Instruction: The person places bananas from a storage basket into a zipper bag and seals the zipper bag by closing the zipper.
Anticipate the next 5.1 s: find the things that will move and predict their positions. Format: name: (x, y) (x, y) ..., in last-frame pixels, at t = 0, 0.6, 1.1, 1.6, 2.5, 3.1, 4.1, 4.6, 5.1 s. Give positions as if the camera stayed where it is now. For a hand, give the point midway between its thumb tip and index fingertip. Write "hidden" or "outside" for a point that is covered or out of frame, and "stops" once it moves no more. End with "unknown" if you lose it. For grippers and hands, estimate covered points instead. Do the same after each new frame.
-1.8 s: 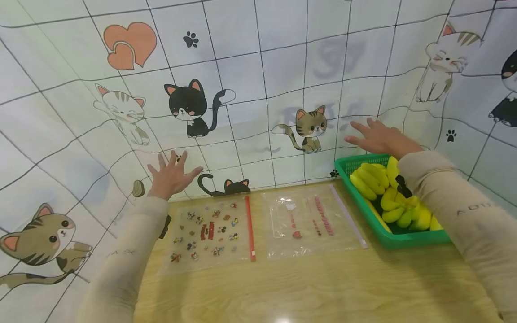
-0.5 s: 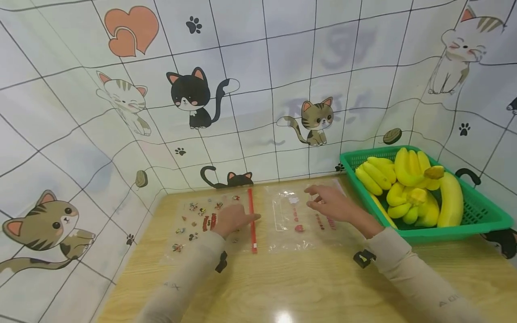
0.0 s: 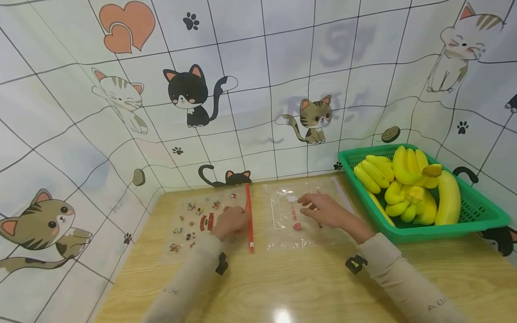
clear cartoon-print bag with red zipper: (208, 223) (217, 223) (240, 224) (261, 225) (267, 226) (259, 224) (254, 224) stops
left hand: (247, 219) (255, 220) (274, 216) (267, 212) (259, 198) (262, 192) stops
right hand: (302, 206) (289, 211) (277, 209) (289, 208) (296, 214) (308, 196) unknown

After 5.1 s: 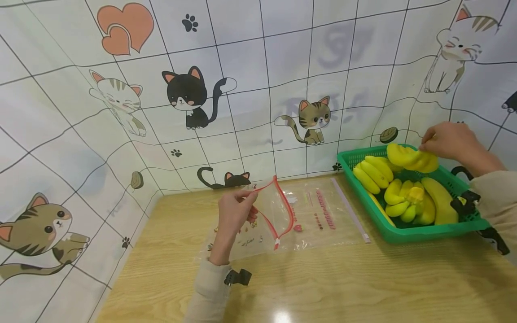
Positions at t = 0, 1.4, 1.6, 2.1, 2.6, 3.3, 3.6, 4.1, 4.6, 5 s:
bunch of three long bananas: (411, 160) (308, 200) (303, 205) (284, 215) (271, 221) (258, 225) (255, 225) (252, 224) stops
right hand: (429, 145) (333, 184) (326, 192) (298, 201) (278, 206) (263, 210) (263, 209) (267, 214) (263, 221) (274, 211)

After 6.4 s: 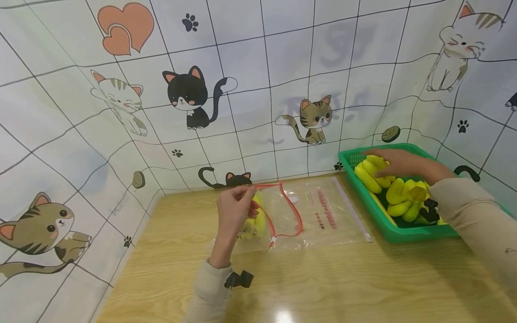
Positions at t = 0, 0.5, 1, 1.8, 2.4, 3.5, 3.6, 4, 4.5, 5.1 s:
bunch of short bananas: (372, 173) (376, 175) (377, 162) (339, 156) (313, 175) (273, 203) (270, 204) (264, 204) (259, 205) (253, 207)
right hand: (373, 166) (383, 170) (384, 146) (355, 144) (340, 160) (292, 198) (289, 199) (279, 205) (266, 214) (263, 211)

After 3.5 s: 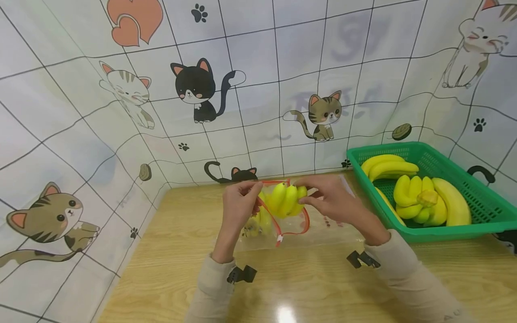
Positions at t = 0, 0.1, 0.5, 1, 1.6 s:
bunch of short bananas: (283, 200) (280, 201) (273, 201) (268, 201) (262, 203)
right hand: (300, 195) (296, 196) (286, 202) (272, 210) (269, 208)

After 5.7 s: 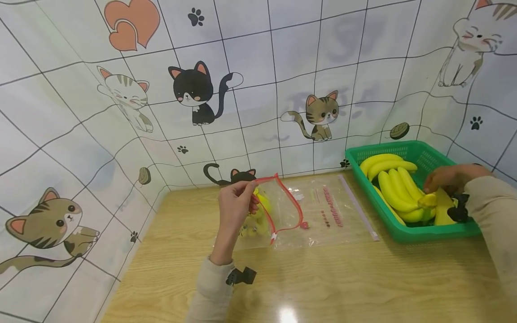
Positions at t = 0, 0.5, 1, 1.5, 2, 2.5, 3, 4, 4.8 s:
single yellow banana: hidden (446, 199) (450, 166) (395, 150) (326, 169) (285, 190) (271, 195) (259, 205) (255, 205)

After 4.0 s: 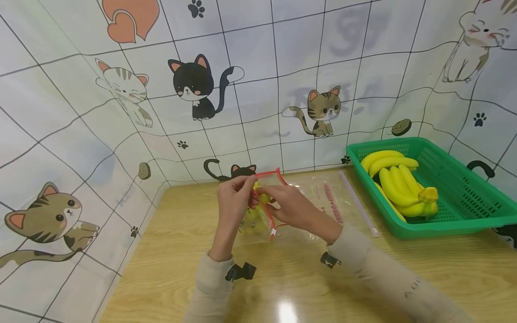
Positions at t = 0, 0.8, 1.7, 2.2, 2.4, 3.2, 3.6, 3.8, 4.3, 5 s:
single yellow banana: (390, 203) (390, 203) (390, 203) (390, 203) (390, 203) (397, 207) (393, 194) (390, 187) (388, 166) (327, 197)
right hand: (262, 201) (262, 200) (359, 156) unknown

